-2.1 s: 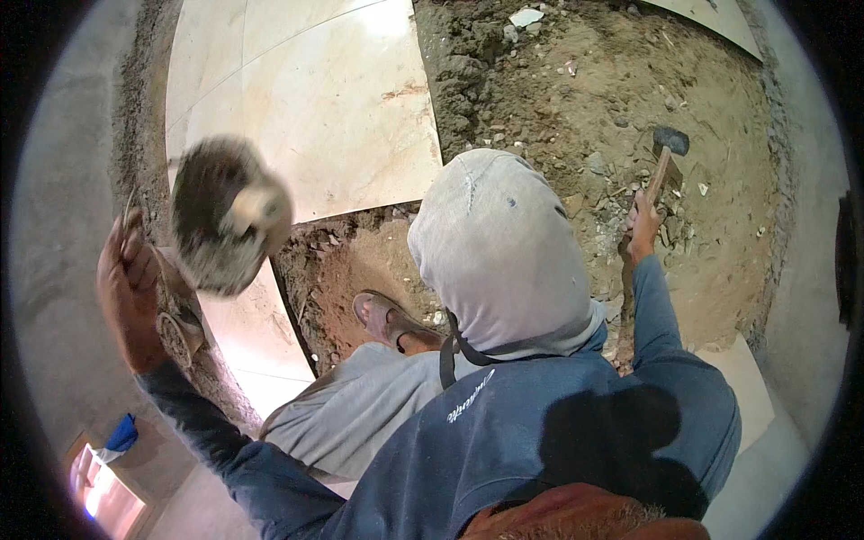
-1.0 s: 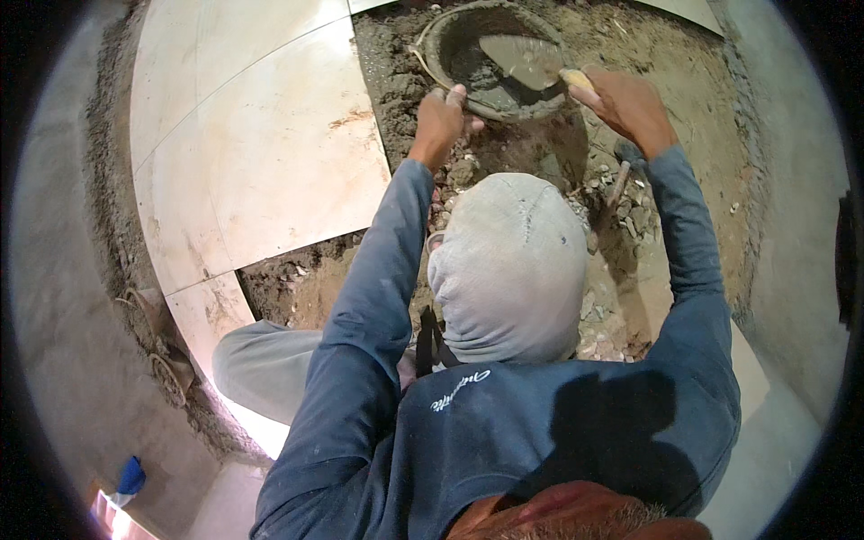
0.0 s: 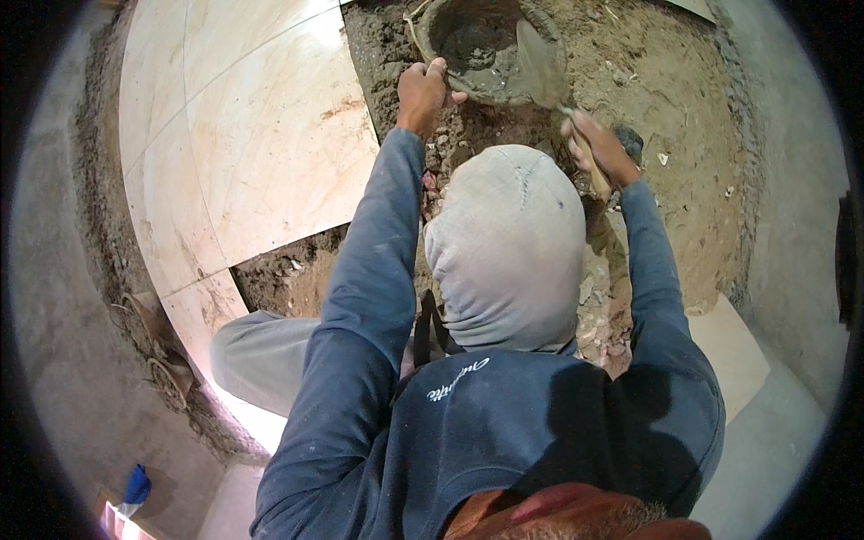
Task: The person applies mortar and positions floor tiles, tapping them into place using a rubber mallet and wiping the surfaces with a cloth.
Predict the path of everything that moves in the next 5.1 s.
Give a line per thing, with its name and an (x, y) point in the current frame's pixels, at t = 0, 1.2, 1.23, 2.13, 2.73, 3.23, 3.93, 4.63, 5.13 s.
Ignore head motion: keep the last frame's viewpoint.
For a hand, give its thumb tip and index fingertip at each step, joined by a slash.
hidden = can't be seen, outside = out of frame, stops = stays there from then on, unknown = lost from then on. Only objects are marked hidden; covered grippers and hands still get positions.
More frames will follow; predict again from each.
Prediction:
round mortar bucket: (489, 49) (499, 33) stops
wooden-handled trowel: (559, 105) (138, 285) (143, 299) (257, 464) (262, 441) (257, 447) stops
black rubber mallet: (626, 148) (626, 148) (626, 148) (626, 148) hidden hidden (265, 368) (228, 404) (241, 391)
left hand: (440, 57)/(446, 72) (143, 267)/(134, 257) (132, 295)/(133, 290) (259, 467)/(261, 467) (266, 441)/(266, 451) (246, 452)/(251, 454) (247, 470)/(249, 472) (239, 459)/(241, 462) (226, 456)/(229, 459)
right hand: (578, 115)/(565, 136) (635, 200)/(647, 189) (635, 200)/(646, 188) (586, 58)/(598, 40) outside (329, 26)/outside (307, 382)/(320, 373) (266, 402)/(274, 392) (271, 392)/(279, 380)

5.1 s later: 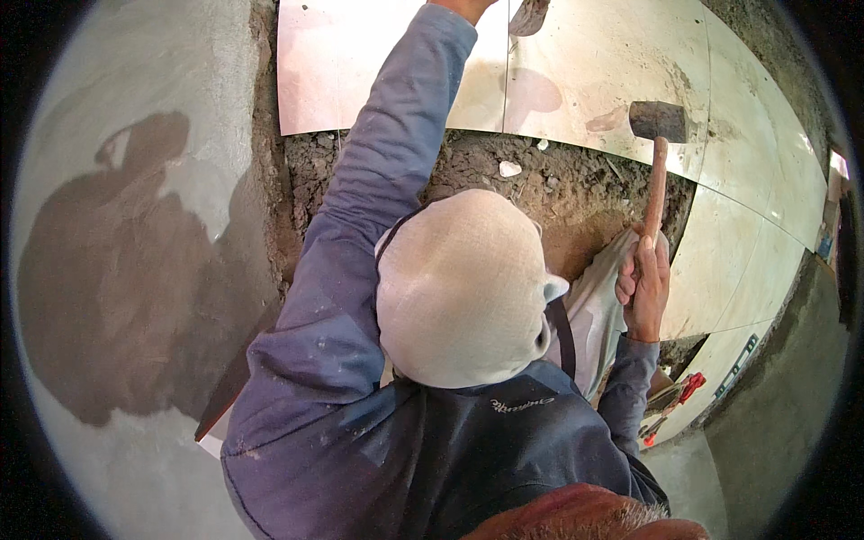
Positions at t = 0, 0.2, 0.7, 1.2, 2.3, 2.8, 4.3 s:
wooden-handled trowel: (527, 16) (525, 15) outside outside outside outside outside
black rubber mallet: (660, 140) (639, 109) (653, 82) (614, 36) (656, 48) (613, 39) (653, 59)
right hand: (651, 238)/(635, 228) (641, 209)/(627, 197) (623, 174)/(619, 164) (610, 133)/(605, 146) (649, 116)/(630, 123) (603, 93)/(592, 104) (635, 125)/(619, 130)

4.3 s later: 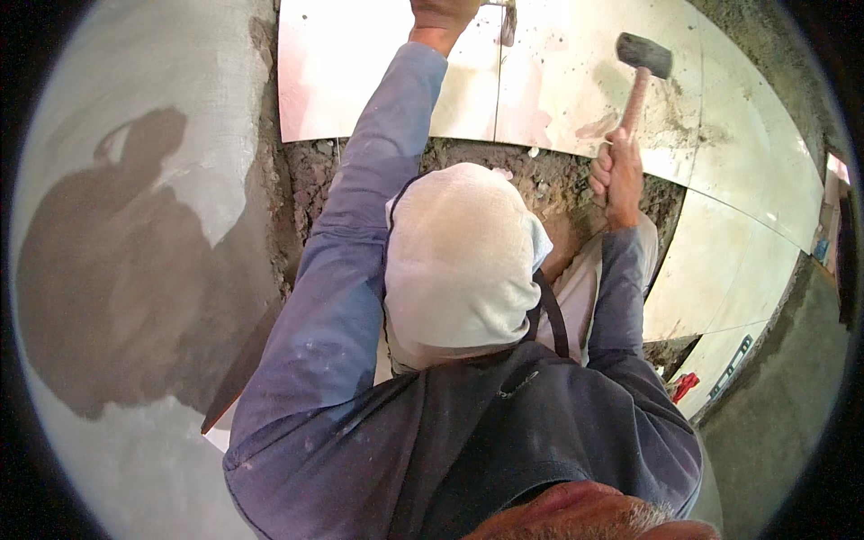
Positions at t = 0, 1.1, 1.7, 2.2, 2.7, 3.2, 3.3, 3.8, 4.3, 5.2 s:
wooden-handled trowel: (504, 11) hidden (516, 59) (521, 21) (501, 4) (490, 4) (490, 8) (493, 5) stops
black rubber mallet: (641, 72) (538, 49) (553, 60) (570, 53) (666, 94) (666, 98) (660, 96) (595, 47) (626, 83) (681, 115)
right hand: (623, 135)/(609, 140) (534, 105)/(530, 115) (559, 104)/(551, 117) (567, 107)/(560, 117) (615, 111)/(600, 117) (632, 106)/(615, 112) (631, 111)/(613, 117) (579, 80)/(566, 98) (575, 78)/(560, 92) (616, 94)/(597, 107)

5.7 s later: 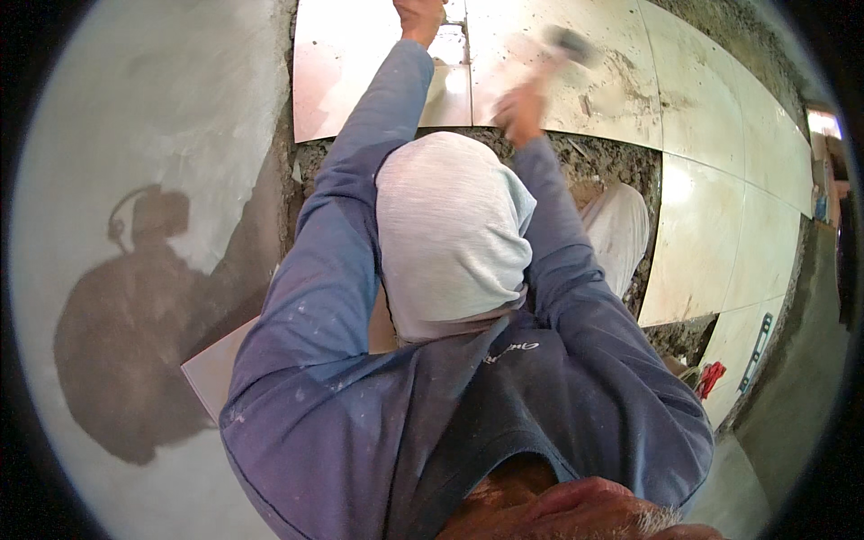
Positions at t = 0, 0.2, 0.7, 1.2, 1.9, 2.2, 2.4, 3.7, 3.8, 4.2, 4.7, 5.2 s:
wooden-handled trowel: (455, 23) (448, 28) outside outside outside outside outside outside outside outside outside outside
black rubber mallet: (563, 55) (503, 42) (616, 108) (613, 101) (603, 18) outside outside outside outside (584, 0) outside outside
right hand: (540, 73)/(523, 90) (513, 79)/(511, 100) (609, 157)/(598, 170) (610, 150)/(597, 163) (579, 45)/(570, 55) (496, 18)/(498, 26) (536, 12)/(534, 20) (521, 1)/(517, 14) (515, 3)/(507, 16) (540, 5)/(526, 16) (499, 9)/(495, 22) (514, 19)/(515, 33)

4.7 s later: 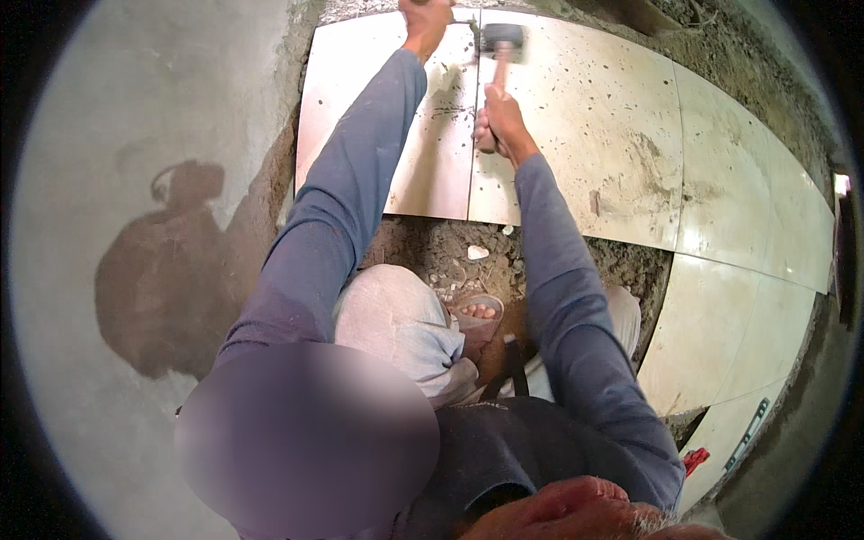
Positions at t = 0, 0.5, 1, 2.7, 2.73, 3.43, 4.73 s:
wooden-handled trowel: (460, 22) (450, 27) (465, 93) (452, 170) (452, 171) (445, 175) (457, 21)
black rubber mallet: (502, 51) (520, 53) (627, 193) (507, 189) (520, 186) (615, 202) (619, 176)
left hand: outside/(449, 1) (444, 1)/(443, 6) (432, 38)/(433, 54) (453, 140)/(441, 136) (453, 141)/(442, 137) (450, 143)/(437, 140) outside
right hand: (515, 81)/(510, 95) (530, 96)/(529, 113) (616, 239)/(604, 250) (517, 239)/(512, 252) (532, 236)/(525, 250) (565, 223)/(550, 233) (607, 230)/(592, 242)

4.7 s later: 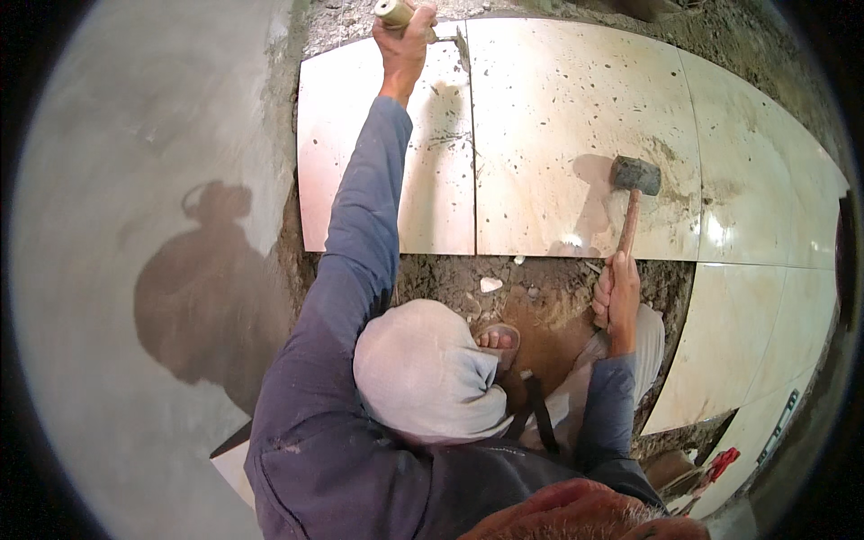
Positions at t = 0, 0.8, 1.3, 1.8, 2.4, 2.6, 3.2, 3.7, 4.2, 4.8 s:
wooden-handled trowel: (437, 38) (430, 42) (434, 42) (441, 41) (435, 45) (437, 45) (443, 48) (431, 107) (432, 93) (466, 108)
black rubber mallet: (635, 189) (611, 68) (624, 63) (612, 61) (488, 62) (592, 63) (497, 67) (629, 118) (599, 114) (507, 117)
left hand: (433, 7)/(417, 9) (426, 11)/(416, 17) (428, 13)/(418, 18) (435, 13)/(427, 19) (421, 17)/(421, 26) (421, 15)/(422, 24) (421, 21)/(423, 31) (429, 83)/(415, 84) (415, 66)/(421, 78) (432, 62)/(437, 79)
right hand: (623, 250)/(609, 262) (575, 94)/(563, 105) (570, 86)/(558, 96) (548, 86)/(540, 102) (497, 103)/(501, 119) (539, 89)/(531, 106) (513, 113)/(514, 132) (618, 180)/(605, 193) (569, 157)/(561, 171) (514, 169)/(514, 180)

